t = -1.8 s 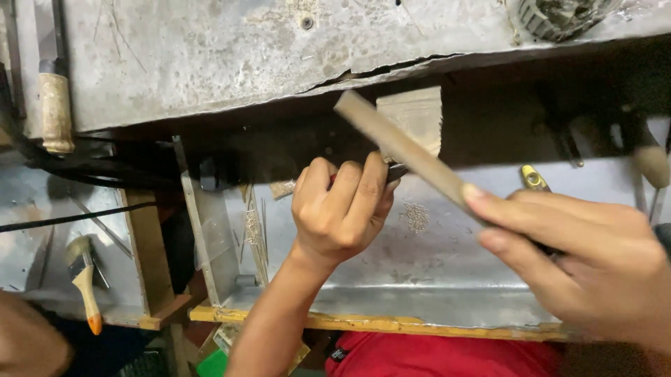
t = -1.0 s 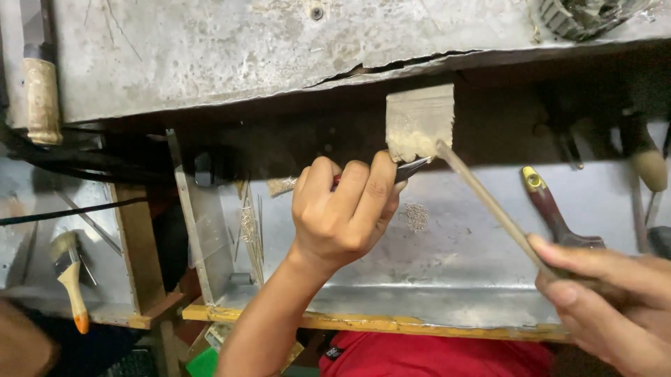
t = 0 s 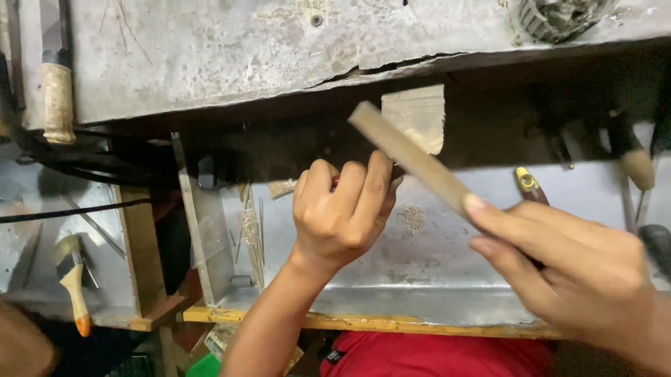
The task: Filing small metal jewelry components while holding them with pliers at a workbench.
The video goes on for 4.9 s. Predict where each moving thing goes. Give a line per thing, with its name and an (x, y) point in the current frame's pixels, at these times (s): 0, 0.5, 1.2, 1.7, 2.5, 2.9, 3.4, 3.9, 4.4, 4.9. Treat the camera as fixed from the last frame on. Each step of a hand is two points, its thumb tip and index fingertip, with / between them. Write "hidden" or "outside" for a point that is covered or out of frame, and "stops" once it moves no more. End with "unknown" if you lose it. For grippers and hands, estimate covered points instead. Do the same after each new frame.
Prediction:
long flat metal file: (428, 171) (409, 154) (581, 159) (615, 144) (507, 175) (483, 215) (482, 214) (491, 215) (490, 210) (462, 195)
red-handled pointed pliers: (377, 176) (375, 179) (426, 267) (428, 261) (392, 206) (370, 182) stops
left hand: (390, 172)/(380, 154) (384, 174)/(375, 160) (447, 275)/(462, 237) (449, 263)/(456, 225) (406, 213)/(398, 181) (389, 185)/(380, 152) (373, 152)/(373, 161) (361, 160)/(372, 161) (358, 162)/(368, 174) (347, 169)/(369, 160)
right hand: (478, 239)/(471, 201) (461, 224)/(449, 181) (491, 247)/(476, 240) (487, 240)/(485, 225) (482, 233)/(505, 163) (527, 282)/(499, 225) (518, 278)/(508, 223) (518, 277)/(522, 227) (517, 288)/(519, 225) (489, 251)/(488, 221)

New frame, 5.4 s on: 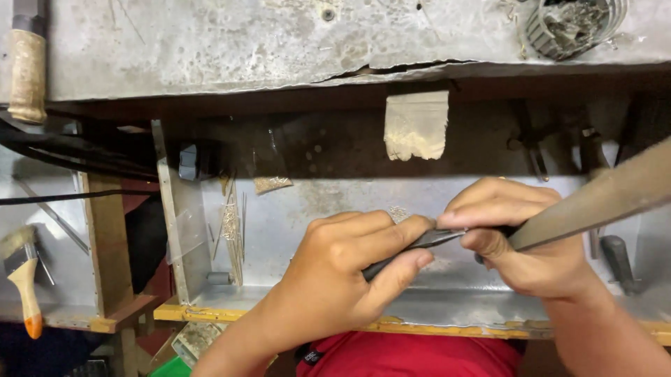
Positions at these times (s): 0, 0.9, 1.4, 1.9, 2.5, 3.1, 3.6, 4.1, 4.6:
long flat metal file: (592, 204) (583, 166) (601, 164) (523, 194) (492, 214) (454, 198) (468, 212) (471, 221) (477, 226)
red-handled pointed pliers: (409, 249) (413, 263) (413, 263) (374, 184) (375, 181) (378, 186) (378, 179) (385, 176) (390, 177)
left hand: (425, 253)/(432, 234) (433, 270)/(451, 236) (431, 266)/(446, 245) (390, 187)/(380, 156) (396, 183)/(383, 153) (378, 172)/(383, 160) (369, 165)/(381, 160) (403, 178)/(391, 154) (408, 180)/(394, 156)
right hand: (464, 237)/(443, 224) (464, 246)/(463, 238) (463, 244)/(462, 231) (521, 257)/(511, 188) (493, 293)/(503, 229) (475, 253)/(476, 216) (494, 269)/(495, 227) (509, 283)/(495, 228) (518, 290)/(496, 234)

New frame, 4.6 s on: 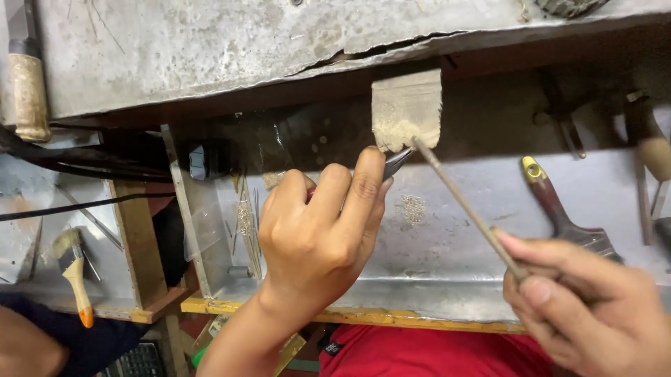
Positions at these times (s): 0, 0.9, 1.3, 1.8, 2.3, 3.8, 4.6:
long flat metal file: (478, 220) (441, 170) (439, 170) (446, 184) (445, 193) (636, 160) (506, 145)
red-handled pointed pliers: (367, 175) (365, 180) (356, 182) (357, 182) (363, 182) (411, 269) (364, 200)
left hand: (385, 177)/(371, 150) (381, 185)/(369, 153) (379, 185)/(365, 153) (380, 188)/(366, 155) (384, 185)/(370, 150) (433, 278)/(452, 233) (380, 211)/(374, 174)
right hand: (525, 292)/(500, 229) (486, 242)/(484, 192) (473, 234)/(467, 197) (476, 245)/(474, 208) (485, 258)/(479, 209) (476, 241)/(481, 229) (501, 223)/(533, 140)

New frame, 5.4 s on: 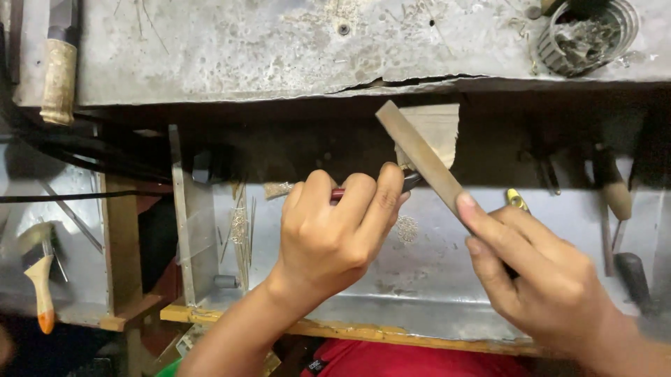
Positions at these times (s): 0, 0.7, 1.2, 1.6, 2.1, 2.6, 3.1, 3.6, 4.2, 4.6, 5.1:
long flat metal file: (438, 178) (467, 175) (434, 176) (465, 209) (482, 232) (487, 229) (489, 228) (501, 209) (484, 228) (501, 208) (508, 220)
left hand: (402, 189)/(387, 173) (389, 177)/(384, 174) (388, 177)/(384, 176) (386, 175)/(383, 172) (389, 175)/(386, 172) (386, 177)/(386, 172) (385, 176)/(384, 171) (400, 189)/(388, 168) stops
right hand: (475, 244)/(465, 201) (496, 242)/(498, 205) (472, 241)/(467, 202) (486, 266)/(482, 235) (501, 292)/(505, 252) (504, 284)/(511, 256) (503, 281)/(509, 248) (517, 276)/(519, 242) (497, 279)/(502, 253) (516, 280)/(517, 238) (523, 291)/(527, 253)

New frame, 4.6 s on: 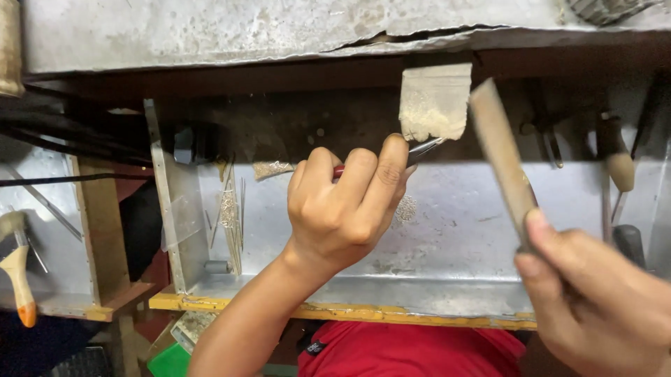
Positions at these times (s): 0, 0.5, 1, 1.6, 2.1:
long flat metal file: (514, 183) (518, 195) (509, 200) (486, 200) (480, 192)
left hand: (407, 169)/(396, 142) (407, 165)/(396, 139) (409, 167)/(397, 139) (393, 146)/(395, 140) (416, 171)/(398, 142)
right hand: (528, 258)/(531, 214) (533, 269)/(539, 230) (527, 269)/(531, 226) (506, 253)/(504, 228) (498, 248)/(496, 218)

